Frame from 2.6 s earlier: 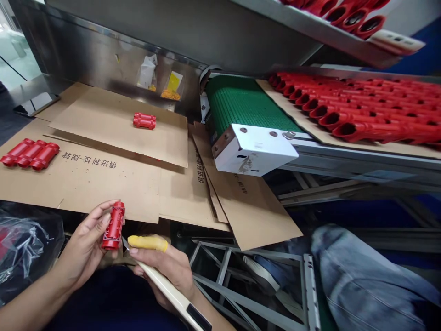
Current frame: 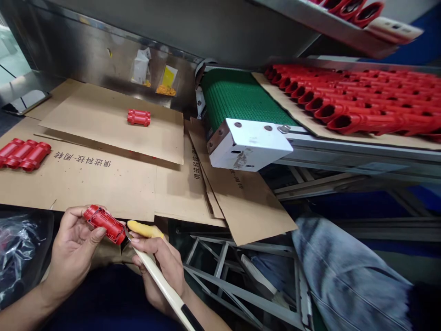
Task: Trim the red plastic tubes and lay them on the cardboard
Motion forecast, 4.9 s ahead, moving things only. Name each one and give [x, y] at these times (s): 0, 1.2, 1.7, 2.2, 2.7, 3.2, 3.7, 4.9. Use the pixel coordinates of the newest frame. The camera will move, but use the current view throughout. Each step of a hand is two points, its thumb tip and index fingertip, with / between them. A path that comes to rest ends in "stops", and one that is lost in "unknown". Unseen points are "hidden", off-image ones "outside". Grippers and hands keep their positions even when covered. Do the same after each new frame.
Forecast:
cream utility knife: [164, 287] [174, 270] [156, 282] [158, 284] [160, 287] [161, 287] [166, 288] [169, 285]
red plastic tube: [105, 224] [110, 226] [114, 232] [115, 233] [115, 234] [114, 234] [118, 237] [106, 233]
left hand: [107, 225]/[94, 213] [109, 225]/[100, 215] [118, 235]/[111, 228] [118, 237]/[112, 229] [118, 236]/[112, 228] [118, 236]/[111, 228] [116, 235]/[104, 220] [113, 236]/[103, 223]
right hand: [138, 256]/[133, 246] [140, 254]/[137, 243] [129, 251]/[124, 241] [131, 253]/[124, 242] [133, 258]/[127, 244] [131, 255]/[126, 245] [139, 253]/[135, 242] [137, 253]/[132, 244]

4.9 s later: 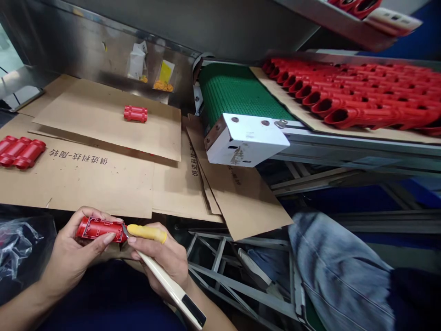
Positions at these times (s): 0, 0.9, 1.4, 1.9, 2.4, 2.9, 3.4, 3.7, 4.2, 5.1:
cream utility knife: [165, 280] [173, 274] [159, 288] [160, 289] [172, 280] [173, 268] [182, 249] [195, 262] [197, 231] [172, 249]
red plastic tube: [102, 230] [101, 230] [100, 239] [101, 238] [113, 230] [87, 199] [42, 147] [44, 156] stops
red plastic tube: [135, 118] [135, 118] [135, 118] [135, 118] [135, 118] [135, 118] [135, 118] [138, 116] [131, 212] [124, 222]
left hand: [110, 233]/[99, 220] [111, 234]/[92, 217] [110, 244]/[91, 233] [114, 242]/[94, 228] [113, 231]/[108, 210] [92, 196]/[86, 178] [61, 143]/[35, 136] [131, 114]/[127, 116] [131, 210]/[139, 205] [110, 229]/[104, 214]
right hand: [133, 249]/[128, 241] [137, 259]/[136, 252] [133, 251]/[129, 240] [134, 251]/[128, 244] [138, 250]/[135, 239] [143, 242]/[138, 234] [160, 230]/[158, 222] [162, 241]/[156, 239] [162, 221]/[160, 219] [145, 231]/[143, 237]

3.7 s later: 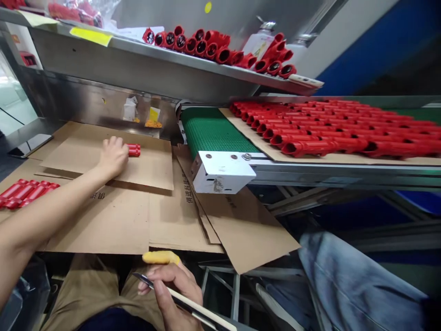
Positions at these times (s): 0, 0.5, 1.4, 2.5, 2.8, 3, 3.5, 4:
cream utility knife: [187, 303] [189, 267] [167, 290] outside [158, 329] outside outside [151, 321]
red plastic tube: [131, 154] [125, 249] [117, 261] [104, 260] [102, 260] [103, 260] [104, 262] [109, 265]
left hand: [125, 153]/[122, 154] [124, 247]/[133, 240] [104, 270]/[98, 253] [103, 253]/[101, 237] [102, 253]/[100, 236] [102, 253]/[101, 236] [104, 252]/[103, 238] [112, 269]/[104, 262]
right hand: [154, 280]/[148, 278] [154, 257]/[153, 255] [138, 270]/[137, 278] [118, 308]/[109, 297] [121, 305]/[113, 297] [120, 308]/[112, 298] [124, 295]/[113, 292] [124, 285]/[119, 275]

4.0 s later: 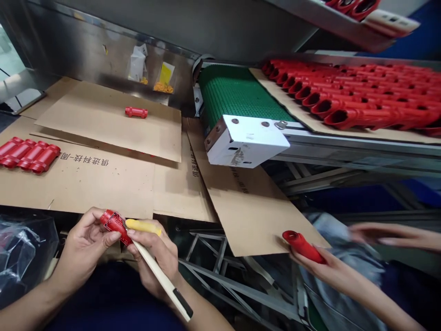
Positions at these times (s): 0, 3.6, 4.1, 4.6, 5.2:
cream utility knife: [161, 276] hidden hidden [172, 239] [155, 251]
red plastic tube: [116, 226] hidden [125, 163] [113, 182] [98, 208]
cardboard sheet loaded with red tubes: [358, 97] [352, 87] [315, 94] stops
left hand: [120, 230]/[112, 223] [197, 92]/[197, 104] [143, 132]/[143, 143] unknown

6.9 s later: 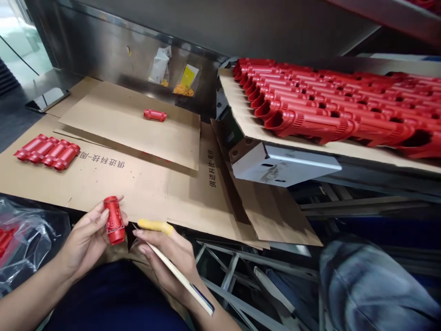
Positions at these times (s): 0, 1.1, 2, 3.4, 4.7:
cream utility knife: [178, 274] [161, 288] [189, 270] [172, 288] [184, 236]
red plastic tube: [114, 220] [121, 238] [118, 234] [115, 224] [124, 232]
left hand: [114, 210]/[122, 200] [129, 222]/[138, 224] [123, 216]/[132, 218] [116, 230]/[105, 203] [125, 238]/[120, 207]
right hand: [139, 251]/[134, 240] [122, 266]/[114, 262] [153, 235]/[149, 230] [141, 251]/[136, 241] [170, 237]/[158, 231]

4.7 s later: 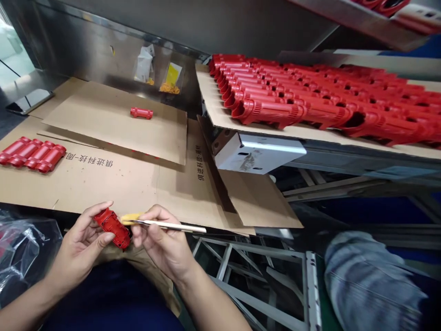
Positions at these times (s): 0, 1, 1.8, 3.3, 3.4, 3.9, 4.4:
cream utility knife: [169, 225] [175, 281] [164, 269] [179, 257] [179, 255] [179, 267] [172, 273]
red plastic tube: [113, 228] [115, 229] [120, 237] [120, 246] [120, 246] [119, 241] [119, 239]
left hand: [114, 234]/[109, 204] [111, 223]/[109, 205] [120, 235]/[114, 217] [119, 238]/[120, 221] [119, 239]/[121, 221] [117, 234]/[118, 215] [118, 236]/[118, 216]
right hand: [154, 226]/[145, 223] [139, 244]/[133, 235] [130, 240]/[128, 229] [139, 238]/[133, 232] [140, 236]/[133, 231] [139, 244]/[134, 235] [133, 245]/[130, 232]

